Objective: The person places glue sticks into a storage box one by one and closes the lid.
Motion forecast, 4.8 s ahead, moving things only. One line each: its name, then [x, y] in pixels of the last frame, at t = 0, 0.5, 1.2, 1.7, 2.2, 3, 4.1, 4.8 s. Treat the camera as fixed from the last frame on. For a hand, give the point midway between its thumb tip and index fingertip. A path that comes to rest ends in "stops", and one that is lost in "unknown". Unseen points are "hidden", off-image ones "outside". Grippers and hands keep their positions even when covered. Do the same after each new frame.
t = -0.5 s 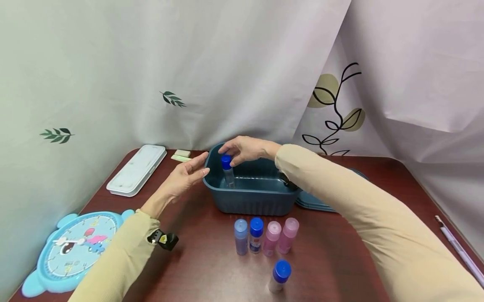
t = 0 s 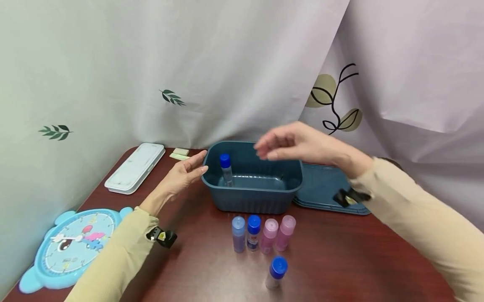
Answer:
pink glue stick: [285, 233] [285, 233] [283, 164] [234, 173] [224, 178] stops
clear glue stick with blue cap: [276, 273] [276, 273] [276, 273] [276, 273] [276, 273] [276, 273] [276, 164] [243, 169]
right hand: [259, 155] [286, 226] [290, 148] [229, 168] [217, 175] [267, 203] [278, 143] [239, 161]

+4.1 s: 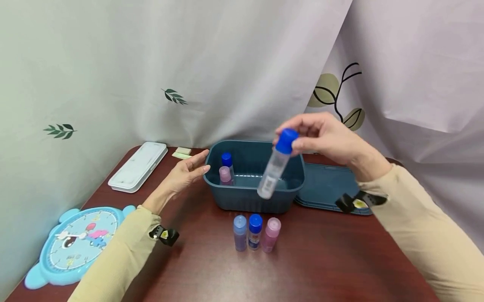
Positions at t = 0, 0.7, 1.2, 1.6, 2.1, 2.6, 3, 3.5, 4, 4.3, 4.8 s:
clear glue stick with blue cap: [277, 164] [244, 169] stops
pink glue stick: [271, 235] [271, 235] [271, 235] [271, 235] [270, 236] [283, 202] [269, 161] [245, 176] stops
right hand: [279, 143] [241, 160] [245, 151] [268, 200] [268, 229] [286, 188] [273, 143] [240, 172] [238, 175] [246, 167] [247, 226]

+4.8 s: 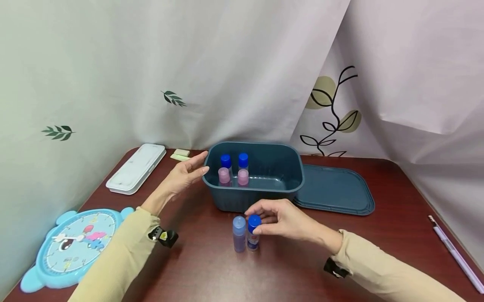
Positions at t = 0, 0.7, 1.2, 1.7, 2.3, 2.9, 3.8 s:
blue-capped glue stick with blue label: [253, 232] [274, 158] [264, 170] [263, 171] [266, 167] stops
light blue glue stick: [239, 234] [239, 234] [239, 234] [239, 234] [239, 234] [239, 234] [267, 162]
right hand: [246, 226] [277, 138] [259, 157] [257, 161] [249, 179] [232, 228] [269, 144]

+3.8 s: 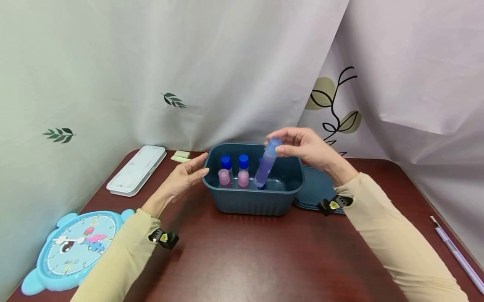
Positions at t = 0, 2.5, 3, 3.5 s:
light blue glue stick: [267, 163] [269, 183] stops
dark teal box lid: [328, 190] [336, 188] [347, 182] [380, 150]
right hand: [269, 146] [370, 189] [391, 180] [449, 149]

